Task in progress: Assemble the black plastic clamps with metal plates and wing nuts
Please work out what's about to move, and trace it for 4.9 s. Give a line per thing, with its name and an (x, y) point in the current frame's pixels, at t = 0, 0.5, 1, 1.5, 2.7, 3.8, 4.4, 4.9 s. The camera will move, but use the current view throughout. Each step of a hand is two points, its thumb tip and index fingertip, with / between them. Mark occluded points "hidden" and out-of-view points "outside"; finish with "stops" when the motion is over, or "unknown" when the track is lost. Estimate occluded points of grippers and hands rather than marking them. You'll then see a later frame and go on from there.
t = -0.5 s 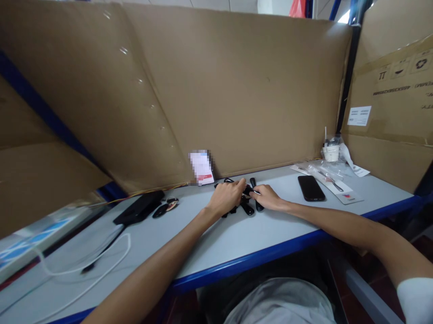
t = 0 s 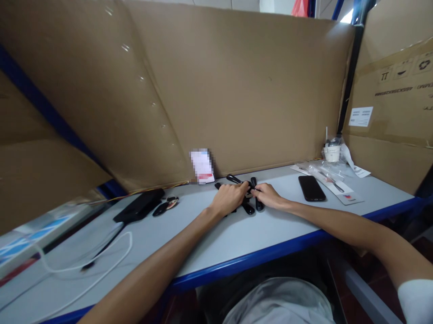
black plastic clamp strap: (246, 186) (247, 187) (246, 187) (248, 186) (247, 187) (249, 186) (255, 176) (259, 180)
left hand: (247, 189)/(244, 190) (244, 186)/(241, 188) (247, 188)/(243, 191) (246, 189)/(243, 192) (247, 189)/(243, 189) (248, 189)/(250, 183) (250, 189)/(251, 184) (254, 195)/(259, 189)
right hand: (252, 191)/(253, 198) (252, 191)/(253, 198) (251, 192)/(254, 199) (253, 191)/(254, 198) (252, 192)/(254, 199) (253, 191)/(253, 195) (259, 177)/(262, 185) (264, 183)/(266, 188)

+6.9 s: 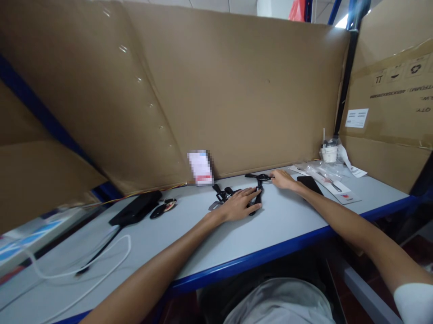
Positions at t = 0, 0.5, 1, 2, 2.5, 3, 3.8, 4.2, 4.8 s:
black plastic clamp strap: (262, 177) (262, 181) (269, 178) (277, 180) stops
black plastic clamp strap: (246, 207) (246, 207) (246, 207) (246, 207) (246, 195) (249, 187) (263, 169) (262, 173) (259, 172)
small metal plate: hidden hidden hidden hidden hidden (238, 205) (238, 205) (241, 201) (242, 194)
left hand: (260, 205)/(261, 192) (260, 204)/(260, 192) (251, 193)/(252, 186) (222, 180)/(224, 180) unknown
right hand: (273, 180)/(269, 180) (272, 183)/(270, 183) (279, 182)/(276, 182) (262, 186)/(265, 186) (253, 203)/(258, 203) (255, 188)/(256, 186) (261, 173)/(261, 181) stops

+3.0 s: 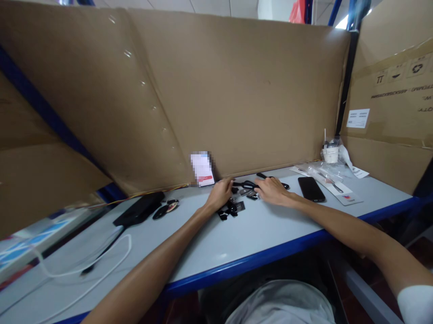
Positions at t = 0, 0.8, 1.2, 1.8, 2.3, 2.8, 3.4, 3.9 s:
black plastic clamp strap: (249, 188) (262, 170) (260, 174) (258, 173) (258, 174) (254, 179) (250, 184) (250, 187)
small metal plate: (239, 206) (239, 206) (242, 202) (243, 195) (244, 193) (248, 188) stops
left hand: (233, 182)/(237, 180) (241, 211)/(238, 203) (243, 206)/(239, 201) (246, 197)/(242, 198) (248, 187)/(241, 181) (249, 188)/(244, 187) (250, 185)/(245, 186) (251, 184)/(245, 191)
right hand: (256, 189)/(256, 187) (262, 174)/(262, 181) (260, 176)/(260, 184) (260, 177)/(259, 183) (259, 182)/(260, 184) (252, 183)/(256, 188) (252, 184)/(256, 194) (248, 187)/(252, 197)

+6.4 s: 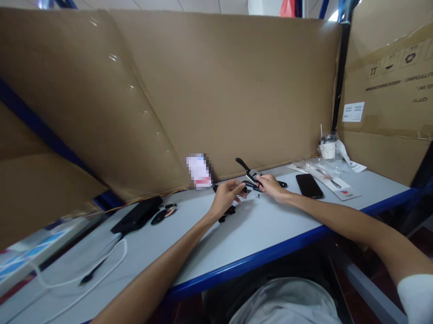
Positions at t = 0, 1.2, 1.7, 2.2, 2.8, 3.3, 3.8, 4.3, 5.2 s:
black plastic clamp strap: (252, 175) (246, 184) (244, 188) (244, 188) (243, 190) (243, 190) (244, 187) (254, 174) (252, 176)
small metal plate: (253, 174) (248, 182) hidden hidden hidden hidden hidden hidden hidden
small black clamp piece: (243, 190) (242, 186) (245, 188) (245, 188) (244, 190) (244, 190) (245, 187) (255, 174) (253, 176)
left hand: (247, 184)/(243, 188) (243, 181)/(233, 183) (247, 184)/(241, 196) (248, 184)/(243, 195) (247, 183)/(242, 194) (246, 184)/(241, 195) (244, 179)/(242, 191) (250, 198)/(251, 190) (235, 193)/(237, 192)
right hand: (257, 176)/(257, 186) (250, 185)/(252, 196) (248, 189)/(249, 198) (246, 188)/(250, 198) (246, 189)/(249, 199) (247, 187)/(249, 198) (248, 184)/(250, 195) (258, 174)/(258, 184) (256, 175)/(257, 186)

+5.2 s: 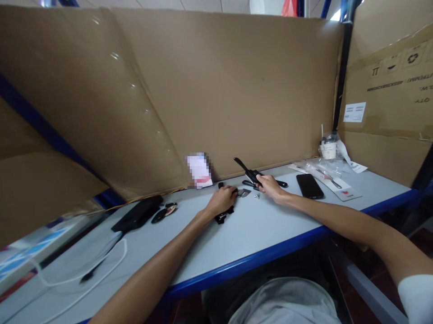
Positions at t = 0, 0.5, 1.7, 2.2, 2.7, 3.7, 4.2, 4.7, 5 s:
left hand: (235, 192)/(238, 192) (244, 192)/(239, 190) (245, 201)/(243, 199) (256, 198)/(259, 187) (250, 198)/(256, 198) (244, 200)/(249, 199) (243, 201)/(247, 199) (242, 189)/(245, 187) (244, 185)/(246, 183)

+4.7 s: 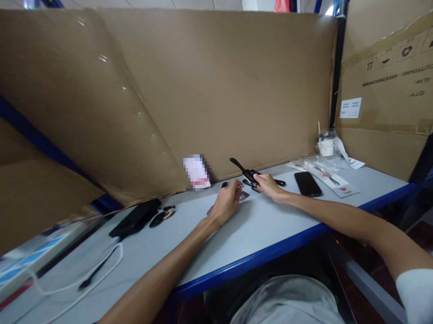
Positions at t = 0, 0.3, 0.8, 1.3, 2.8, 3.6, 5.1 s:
black plastic clamp strap: (250, 176) (247, 182) (244, 190) stops
small black clamp piece: (250, 176) (247, 182) (245, 190) stops
right hand: (255, 174)/(254, 185) (251, 181)/(253, 193) (246, 190)/(249, 198) stops

